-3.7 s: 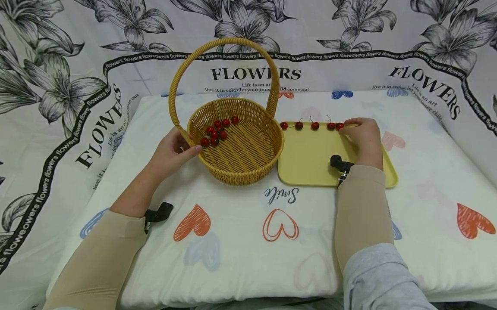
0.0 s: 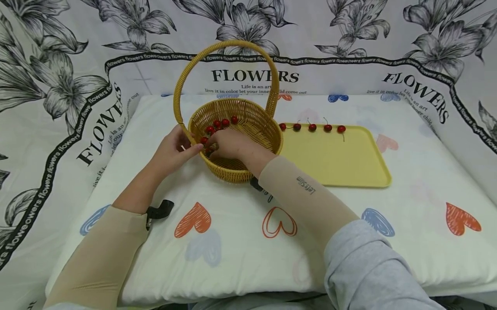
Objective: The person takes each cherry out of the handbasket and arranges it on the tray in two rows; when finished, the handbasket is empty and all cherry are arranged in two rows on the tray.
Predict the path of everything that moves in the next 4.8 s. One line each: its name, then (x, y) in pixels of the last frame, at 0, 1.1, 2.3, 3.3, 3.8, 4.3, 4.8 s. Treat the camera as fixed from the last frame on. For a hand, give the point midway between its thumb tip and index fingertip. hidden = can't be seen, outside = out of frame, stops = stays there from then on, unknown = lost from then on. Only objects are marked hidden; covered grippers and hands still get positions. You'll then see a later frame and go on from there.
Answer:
red cherry: (213, 146) (252, 123) (342, 110) (352, 128) stops
right hand: (203, 153) (245, 124) (336, 107) (349, 126) (363, 103) (332, 83) (270, 96)

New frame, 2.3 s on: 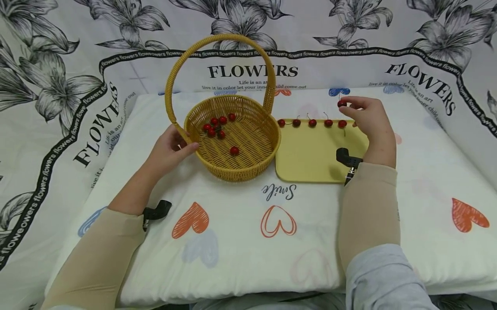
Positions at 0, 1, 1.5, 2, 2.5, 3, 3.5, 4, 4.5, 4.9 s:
red cherry: (342, 104) (353, 123) stops
red cherry: (235, 151) (235, 151) (235, 151) (235, 151) (235, 151) (235, 151) (233, 151) (237, 135) (277, 107) (316, 95)
right hand: (335, 102) (350, 121) (364, 97) (330, 76) (265, 92) (226, 133) (226, 154) (229, 137) (268, 108) (308, 95)

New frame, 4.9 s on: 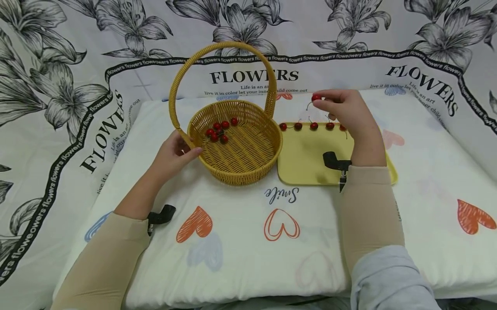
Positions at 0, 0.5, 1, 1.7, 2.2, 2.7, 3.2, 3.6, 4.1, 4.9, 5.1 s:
red cherry: (316, 98) (362, 102) (371, 121) (362, 127) stops
right hand: (308, 98) (356, 99) (366, 117) (362, 123) (362, 122) (370, 112) (354, 93) (315, 87) (272, 94) (215, 108) (210, 99)

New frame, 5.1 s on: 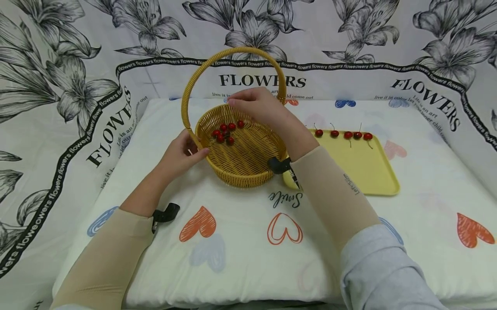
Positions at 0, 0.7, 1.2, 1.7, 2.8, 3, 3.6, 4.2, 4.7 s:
dark red cherry: (230, 140) (230, 140) (231, 142) (233, 128) (271, 124) (282, 120) (297, 132) (291, 137) (291, 139)
right hand: (222, 101) (218, 133) (224, 143) (226, 131) (266, 124) (276, 119) (291, 133) (284, 138) (291, 119)

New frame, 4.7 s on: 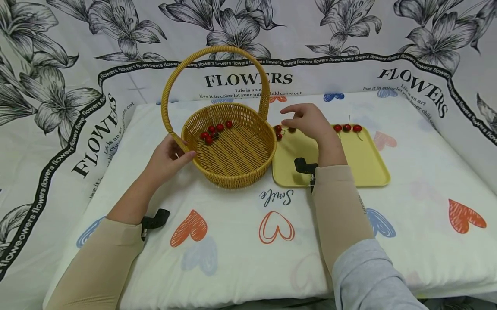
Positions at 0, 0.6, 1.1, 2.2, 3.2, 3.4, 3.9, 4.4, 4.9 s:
red cherry: (228, 125) (228, 125) (228, 125) (226, 125) (219, 121) (220, 119) (238, 118) (277, 108) (292, 129)
right hand: (276, 117) (254, 103) (208, 94) (219, 123) (211, 123) (213, 122) (229, 119) (268, 108) (288, 130)

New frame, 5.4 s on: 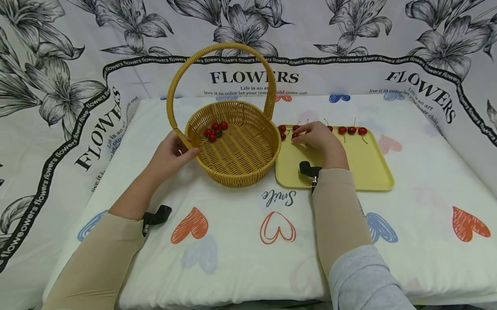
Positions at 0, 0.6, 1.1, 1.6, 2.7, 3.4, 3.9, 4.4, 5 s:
red cherry: (224, 126) (224, 126) (224, 126) (224, 126) (223, 126) (214, 108) (232, 108) (282, 109) (313, 129)
right hand: (288, 138) (293, 116) (266, 98) (212, 94) (216, 127) (207, 111) (225, 109) (275, 109) (307, 129)

